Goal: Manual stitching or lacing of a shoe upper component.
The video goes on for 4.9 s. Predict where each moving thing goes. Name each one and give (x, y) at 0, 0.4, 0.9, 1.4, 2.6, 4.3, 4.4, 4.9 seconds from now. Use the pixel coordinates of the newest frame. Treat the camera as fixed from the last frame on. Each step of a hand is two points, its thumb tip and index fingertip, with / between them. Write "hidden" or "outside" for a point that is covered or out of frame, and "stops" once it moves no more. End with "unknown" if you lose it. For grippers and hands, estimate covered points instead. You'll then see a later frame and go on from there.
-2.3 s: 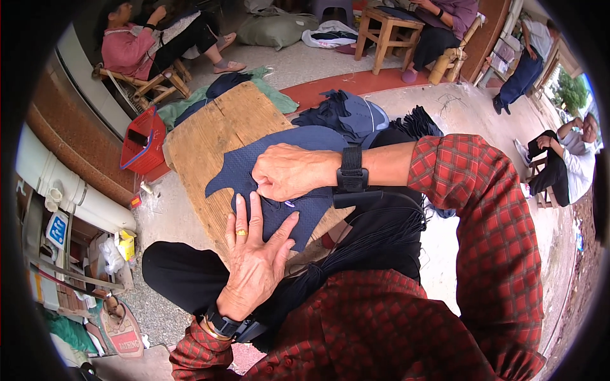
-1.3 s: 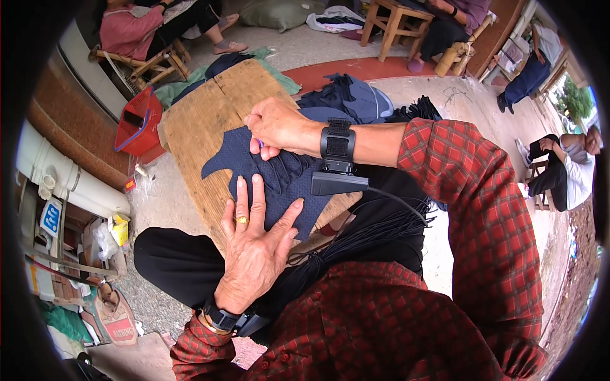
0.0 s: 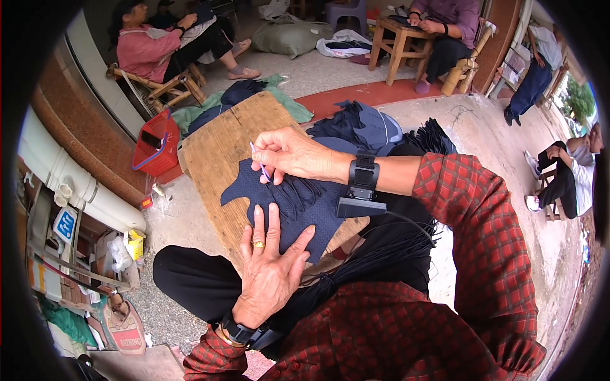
navy laced shoe upper: hidden (298, 198) (295, 206) (292, 214) (297, 229) (292, 230) stops
purple lacing needle: (260, 162) (263, 174) (261, 174) (276, 176) (305, 190) (279, 200) (280, 199) (284, 196)
right hand: (251, 158)/(255, 166) (261, 175)/(258, 175) (261, 182)/(259, 182) (286, 189)/(281, 184) (322, 189)/(329, 187) (299, 192)/(295, 184) stops

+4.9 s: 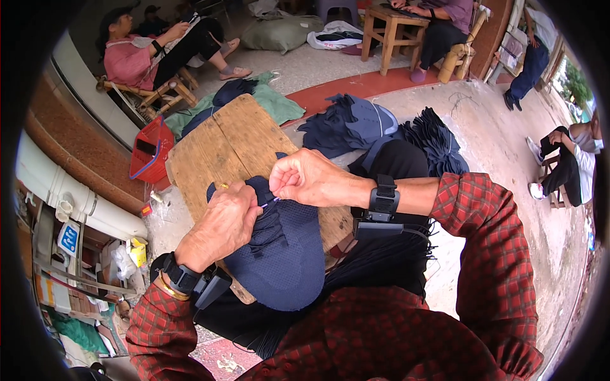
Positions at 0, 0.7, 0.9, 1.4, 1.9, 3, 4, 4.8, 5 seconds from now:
purple lacing needle: (269, 203) (248, 224) (239, 220) (258, 230) (292, 205) (281, 207) (276, 193) (274, 192) (270, 184)
left hand: (255, 212)/(249, 208) (236, 240)/(232, 241) (224, 236)/(216, 242) (251, 239)/(244, 240) (271, 246)/(260, 226) (292, 253)/(280, 223) (245, 225)/(243, 219) (259, 216)/(256, 215) (256, 219)/(254, 216)
right hand: (281, 194)/(278, 192) (289, 203)/(279, 189) (291, 206)/(278, 193) (271, 231)/(266, 221) (302, 213)/(299, 206) (290, 212)/(292, 204) (286, 203)/(286, 195) (284, 198)/(291, 193) (280, 194)/(288, 191)

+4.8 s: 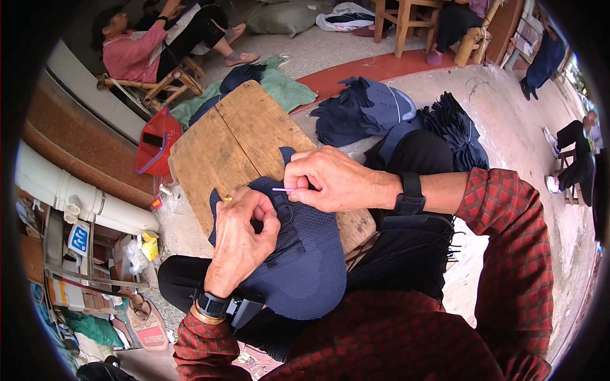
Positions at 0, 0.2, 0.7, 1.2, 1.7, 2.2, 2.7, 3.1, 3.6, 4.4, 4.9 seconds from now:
navy laced shoe upper: (289, 238) (287, 241) (285, 241) (283, 240) (282, 240) (281, 241) (283, 239) (288, 242) (288, 241) (282, 225) (277, 220)
purple lacing needle: (283, 190) (279, 181) (281, 184) (283, 184) (284, 182) (283, 184) (285, 184) (284, 186) (285, 185) (276, 169) (288, 202)
left hand: (267, 216)/(265, 215) (265, 220)/(262, 217) (265, 223)/(263, 220) (256, 227)/(253, 218) (247, 240)/(244, 228) (249, 244)/(244, 238) (257, 250)/(250, 245) (259, 256)/(254, 252) (261, 260)/(254, 256) (263, 245)/(238, 201) (268, 244)/(238, 208)
right hand: (294, 196)/(302, 190) (290, 192)/(298, 188) (291, 192)/(300, 188) (292, 194)/(298, 190) (293, 191)/(296, 185) (293, 192)/(296, 187) (294, 192)/(296, 186) (294, 193)/(297, 187) (295, 193)/(298, 187) (286, 179)/(291, 172) (302, 208)/(301, 199)

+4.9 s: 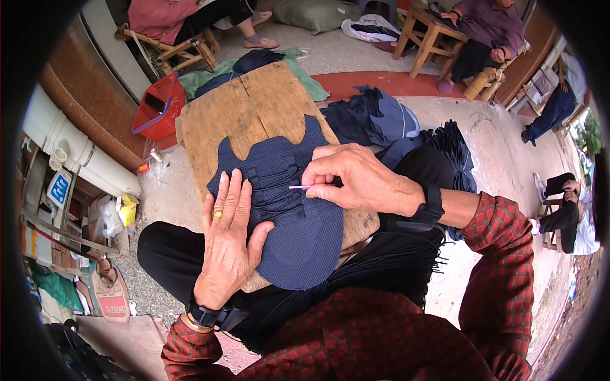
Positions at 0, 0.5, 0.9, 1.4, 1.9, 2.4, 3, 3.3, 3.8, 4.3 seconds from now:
purple lacing needle: (299, 187) (291, 198) (292, 205) (302, 182) (297, 185) (304, 185) (304, 183) (303, 182) (302, 191) (300, 200)
right hand: (312, 195)/(312, 186) (304, 203)/(306, 194) (306, 214)/(312, 204) (312, 195)/(315, 187) (310, 198)/(315, 191) (314, 196)/(317, 189) (314, 195)/(317, 188) (314, 194)/(318, 186) (313, 201)/(314, 194) (312, 211)/(312, 199)

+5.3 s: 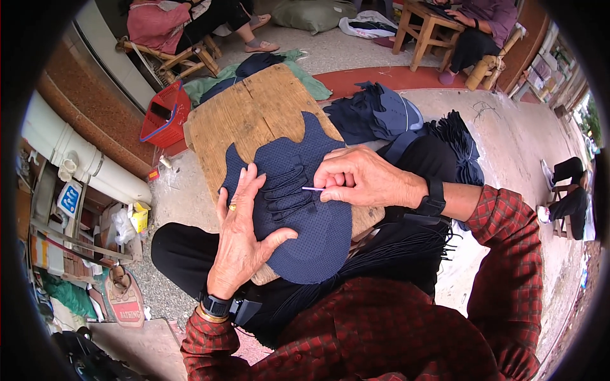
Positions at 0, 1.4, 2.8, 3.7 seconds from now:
navy laced shoe upper: (292, 200) (303, 206) (412, 179) (400, 158)
purple lacing needle: (313, 189) (420, 120) (406, 77) hidden
left hand: (293, 230)/(268, 184) (318, 233)/(294, 169) (343, 177)/(355, 93) (277, 190)/(278, 163)
right hand: (325, 199)/(325, 189) (432, 138)/(417, 140) (418, 117)/(387, 123) (421, 149)/(415, 155)

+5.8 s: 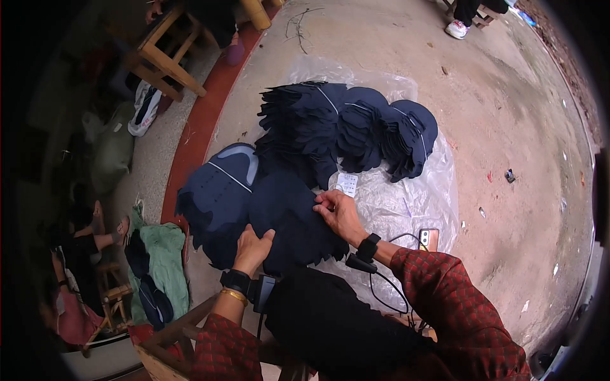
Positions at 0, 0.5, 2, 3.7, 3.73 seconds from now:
navy laced shoe upper: (289, 217) (286, 216) (285, 211) outside outside
stack of navy shoe uppers: (291, 229) (288, 228) (285, 220) outside outside
left hand: (272, 231)/(245, 225) (262, 211)/(250, 211) (281, 232)/(251, 211) outside outside
right hand: (316, 208)/(320, 201) (312, 192)/(317, 189) (307, 219)/(303, 205) outside outside

